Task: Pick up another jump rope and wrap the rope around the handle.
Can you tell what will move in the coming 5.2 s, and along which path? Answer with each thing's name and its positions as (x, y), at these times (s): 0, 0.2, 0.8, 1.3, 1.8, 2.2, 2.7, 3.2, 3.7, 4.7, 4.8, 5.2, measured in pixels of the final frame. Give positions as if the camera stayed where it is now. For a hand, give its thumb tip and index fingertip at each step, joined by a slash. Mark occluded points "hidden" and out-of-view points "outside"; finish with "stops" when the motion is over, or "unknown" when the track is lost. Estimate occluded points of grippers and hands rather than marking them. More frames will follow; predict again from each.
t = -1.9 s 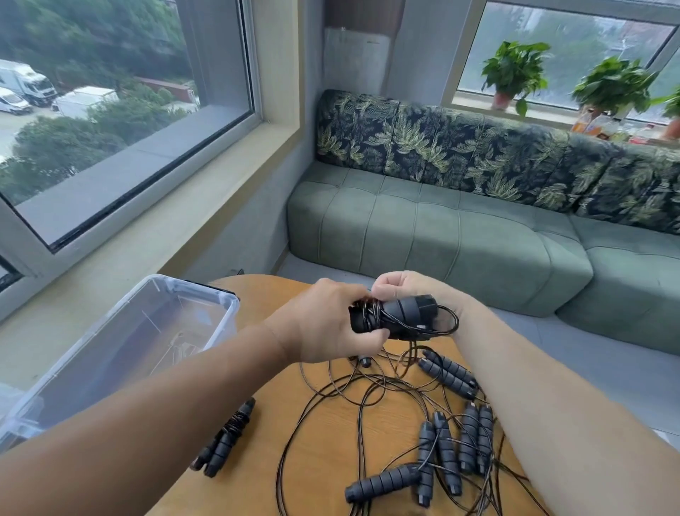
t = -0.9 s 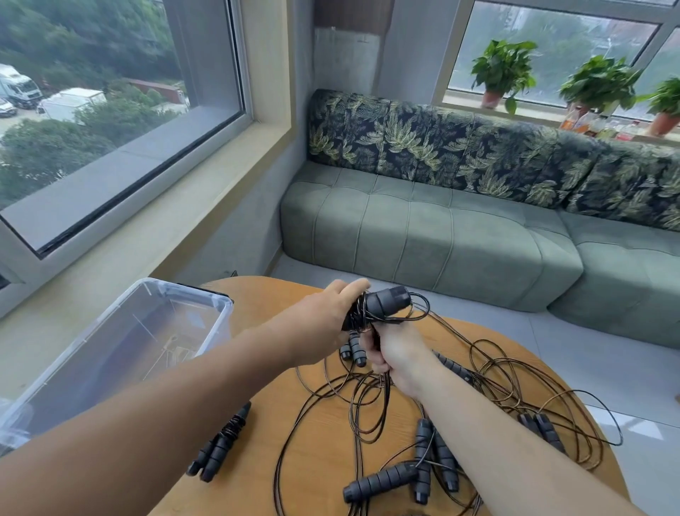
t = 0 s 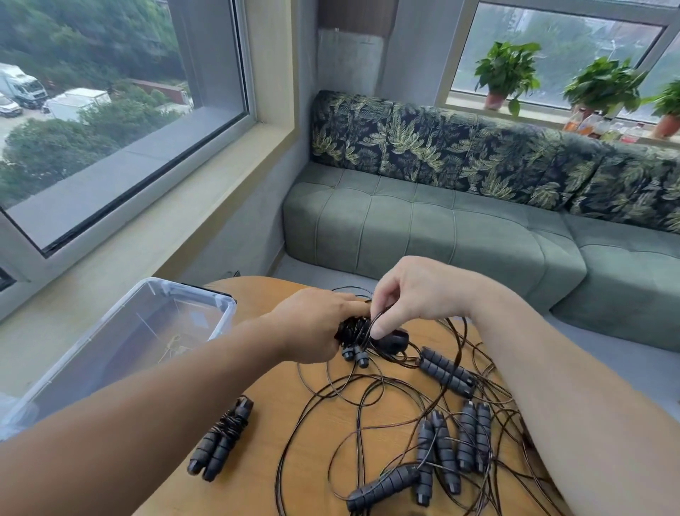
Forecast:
black jump rope with foam handles: (359, 333) (364, 337) (370, 300) (351, 290) (349, 306) (362, 319) (357, 279) (349, 294) (365, 340) (362, 286) (363, 289) (367, 316)
left hand: (336, 337)/(373, 325) (357, 349)/(372, 339) (381, 321)/(382, 275) (354, 307)/(363, 269) (350, 316)/(369, 291) (372, 349)/(369, 321) (375, 298)/(347, 280) (359, 306)/(365, 270) (377, 361)/(365, 328) (375, 297)/(368, 266) (375, 301)/(371, 266) (365, 327)/(370, 293)
right hand: (368, 335)/(373, 325) (374, 323)/(376, 316) (375, 295)/(363, 297) (351, 323)/(356, 346) (368, 301)/(372, 308) (366, 293)/(369, 290) (359, 298)/(346, 298) (358, 326)/(360, 339) (362, 321)/(367, 316) (370, 317)/(370, 341) (373, 330)/(388, 352) (394, 343)/(383, 348)

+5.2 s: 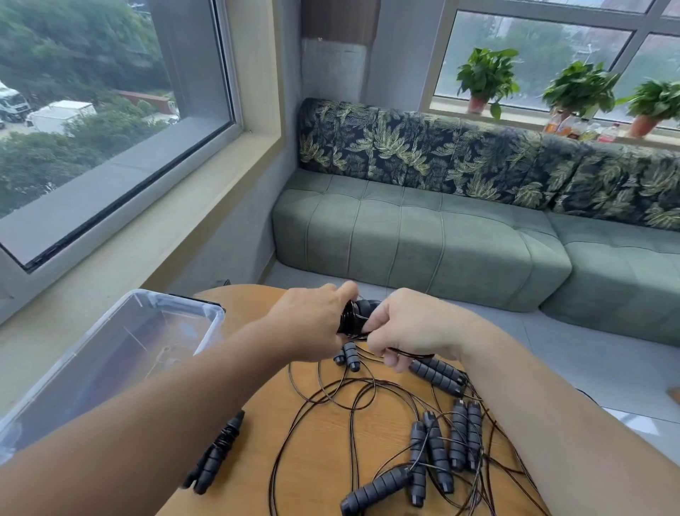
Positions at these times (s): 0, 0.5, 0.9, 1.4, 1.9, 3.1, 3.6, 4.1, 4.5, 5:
black jump rope with foam handles: (352, 319) (353, 311) (361, 309) (345, 297) (350, 297) (357, 304) (362, 308) (369, 324) (379, 334) (359, 319)
left hand: (350, 330)/(354, 297) (370, 316)/(345, 306) (372, 311)/(351, 300) (353, 300)/(337, 291) (361, 300)/(344, 288) (368, 311)/(355, 288) (372, 317)/(363, 291) (381, 335)/(376, 310) (390, 349)/(386, 321) (375, 323)/(355, 297)
right hand: (378, 345)/(367, 350) (360, 305)/(358, 289) (367, 277)/(368, 291) (385, 296)/(375, 322) (371, 314)/(370, 333) (383, 294)/(379, 315) (390, 281)/(399, 305) (384, 284)/(398, 291) (362, 268)/(370, 283) (371, 303)/(355, 309)

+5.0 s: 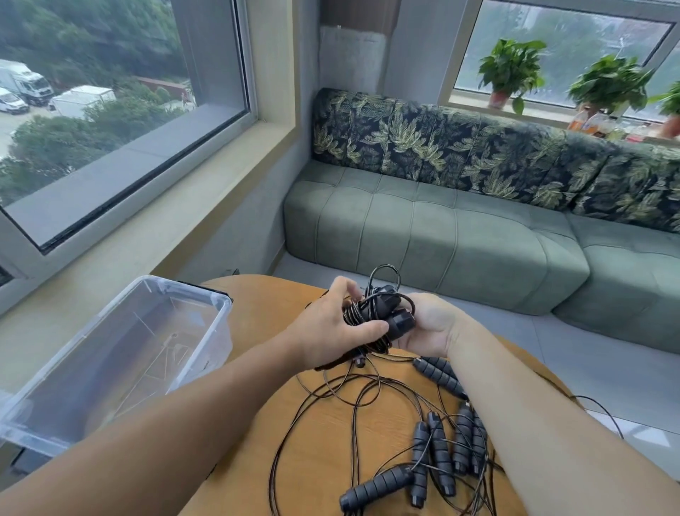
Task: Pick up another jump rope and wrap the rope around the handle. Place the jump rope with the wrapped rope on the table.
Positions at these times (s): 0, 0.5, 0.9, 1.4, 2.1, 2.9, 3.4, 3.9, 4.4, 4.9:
black jump rope with foam handles: (367, 317) (344, 307) (330, 311) (266, 366) (261, 342) (259, 353) (264, 348) stops
black jump rope with foam handles: (359, 361) (359, 361) (359, 361) (359, 361) (359, 361) (359, 361) (359, 361) (359, 361) (348, 341) (351, 344)
left hand: (383, 322)/(364, 293) (345, 286)/(344, 312) (327, 294)/(334, 306) (257, 367)/(266, 355) (252, 354)/(260, 341) (243, 365)/(244, 343) (252, 356)/(252, 338) (331, 334)/(328, 333) (348, 336)/(342, 336) (365, 354)/(357, 339)
right hand: (380, 301)/(363, 306) (373, 287)/(351, 309) (346, 299)/(340, 305) (282, 376)/(283, 362) (272, 355)/(269, 348) (271, 362)/(264, 368) (275, 363)/(284, 361) (361, 335)/(357, 336) (356, 337)/(355, 345) (355, 353)/(353, 357)

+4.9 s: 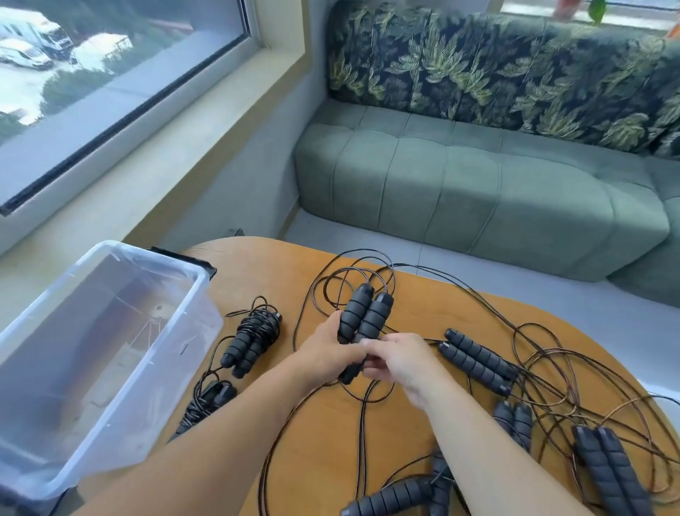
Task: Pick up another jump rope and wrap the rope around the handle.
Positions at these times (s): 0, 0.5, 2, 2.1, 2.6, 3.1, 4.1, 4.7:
black jump rope with foam handles: (361, 326) (363, 327) (381, 374) (385, 379) (389, 391) (407, 360) (326, 321) (341, 237)
left hand: (372, 351)/(364, 327) (350, 397)/(351, 324) (365, 433)/(337, 388) (365, 436)/(343, 401) (360, 469)/(349, 370) (367, 415)/(390, 362) (310, 362)/(317, 309) (305, 288)/(285, 237)
right hand: (361, 346)/(359, 350) (431, 294)/(439, 342) (301, 391)/(318, 369) (300, 393)/(320, 353) (309, 382)/(332, 366) (363, 334)/(345, 348) (325, 322)/(337, 329) (322, 240)/(311, 254)

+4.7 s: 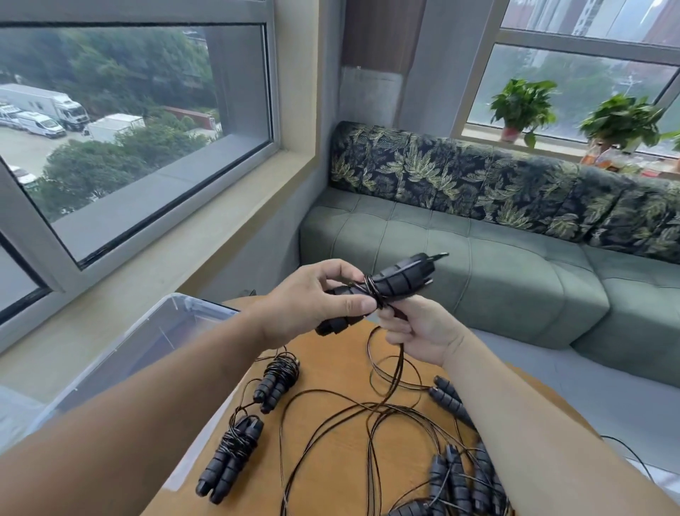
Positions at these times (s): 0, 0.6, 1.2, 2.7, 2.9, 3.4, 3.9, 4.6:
black jump rope with foam handles: (377, 291) (353, 304) (378, 323) (376, 305) (377, 300) (398, 330) (408, 286) (380, 316)
left hand: (381, 307)/(364, 288) (357, 319)/(352, 289) (356, 322)/(373, 298) (368, 317)/(358, 295) (384, 321)/(365, 295) (388, 345)/(379, 330) (415, 304)/(407, 271) (368, 320)/(374, 296)
right hand: (374, 291)/(370, 297) (366, 336)/(374, 348) (383, 326)/(390, 313) (385, 330)/(386, 332) (392, 313)/(397, 314) (380, 313)/(389, 303) (392, 288)/(387, 288) (397, 326)/(401, 329)

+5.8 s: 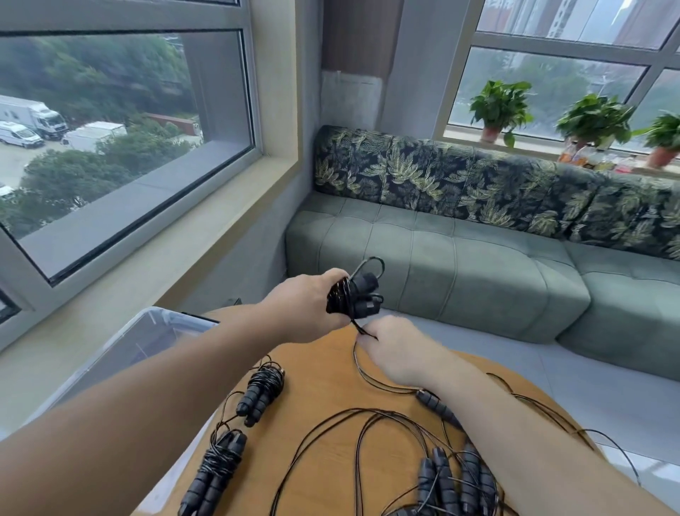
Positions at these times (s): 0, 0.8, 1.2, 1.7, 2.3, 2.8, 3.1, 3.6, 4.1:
black jump rope with foam handles: (347, 298) (373, 358) (375, 345) (350, 307) (374, 369) (370, 380) (373, 357) (347, 349) (342, 337)
left hand: (350, 314)/(349, 279) (381, 389)/(383, 352) (398, 370)/(391, 341) (374, 321)/(355, 279) (389, 393)/(380, 340) (383, 399)/(387, 360) (394, 383)/(393, 344) (370, 329)/(375, 319) (348, 300)/(368, 330)
right hand: (359, 337)/(369, 356) (381, 326)/(381, 326) (381, 312)/(378, 316) (364, 335)/(353, 350) (397, 361)/(394, 363) (391, 352)/(394, 345) (382, 343)/(378, 350) (389, 330)/(377, 327) (389, 321)/(386, 300)

